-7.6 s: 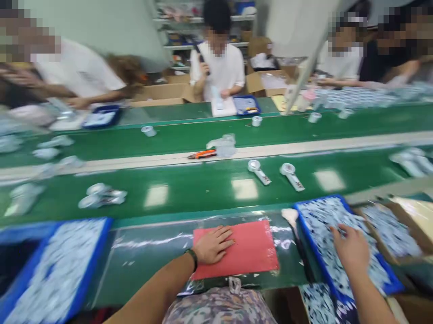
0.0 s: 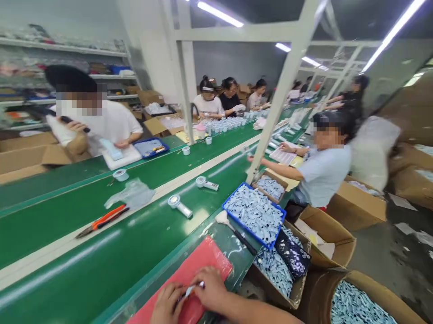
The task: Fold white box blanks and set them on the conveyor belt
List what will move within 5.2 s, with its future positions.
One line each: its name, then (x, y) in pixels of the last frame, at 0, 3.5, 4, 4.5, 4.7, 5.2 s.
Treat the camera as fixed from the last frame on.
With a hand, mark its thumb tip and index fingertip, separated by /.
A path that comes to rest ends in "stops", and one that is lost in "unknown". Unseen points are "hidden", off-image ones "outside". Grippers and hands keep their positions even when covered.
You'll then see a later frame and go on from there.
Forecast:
light blue handheld fan body: (185, 295) (172, 220) stops
light blue handheld fan body: hidden outside outside outside (165, 313) (162, 319)
light blue handheld fan body: hidden outside (43, 317) (47, 304) stops
small light blue handle cover: hidden hidden (187, 310) (194, 281) (193, 287) (181, 304)
left hand: (185, 293)/(188, 294) outside outside outside/(138, 317) (178, 311)/(181, 299) (176, 312)/(178, 309)

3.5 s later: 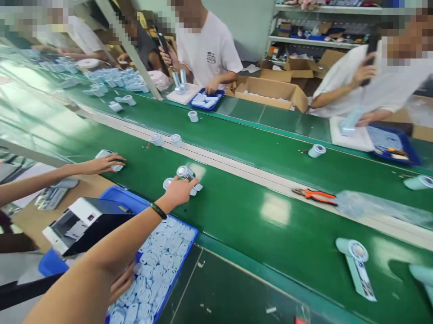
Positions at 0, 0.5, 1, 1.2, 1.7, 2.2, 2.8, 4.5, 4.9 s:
light blue handheld fan body: (181, 185) (268, 239) outside outside outside outside outside outside outside
light blue handheld fan body: (186, 174) (253, 202) (257, 198) (257, 198) (257, 198) (257, 198) (257, 198) hidden hidden
left hand: (186, 191)/(197, 181) (248, 223)/(262, 219) outside outside outside outside outside unknown

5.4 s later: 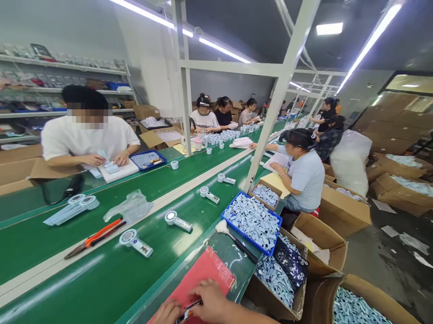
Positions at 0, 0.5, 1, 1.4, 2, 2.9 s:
light blue handheld fan body: (183, 316) outside (192, 323) outside outside outside
small light blue handle cover: (194, 306) (198, 320) (192, 315) (190, 315) (189, 317) (198, 319)
right hand: (190, 319)/(186, 304) (201, 323)/(192, 314) (199, 310)/(192, 307) (198, 313)/(191, 315) (196, 312)/(189, 315) (200, 322)/(192, 312)

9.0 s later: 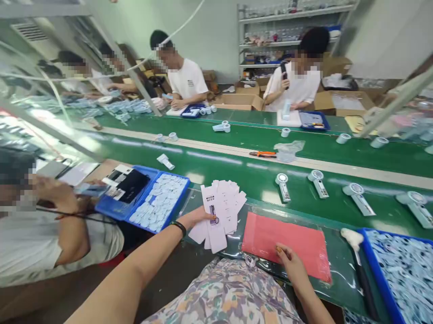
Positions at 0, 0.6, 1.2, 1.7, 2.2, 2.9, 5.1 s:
stack of white box blanks: (218, 212) (209, 213) (203, 221) (208, 217) stops
single white printed box blank: hidden hidden (210, 214) (233, 245) (240, 234) (214, 226) (207, 245)
left hand: (220, 219)/(220, 211) (207, 213)/(201, 201) (204, 212)/(201, 200) (238, 231)/(248, 225) (239, 216)/(235, 206) unknown
right hand: (276, 250)/(275, 246) (249, 237)/(250, 237) (214, 220)/(218, 221) (272, 239)/(267, 237) (277, 225)/(267, 216) (217, 216)/(219, 219) (237, 228)/(234, 226)

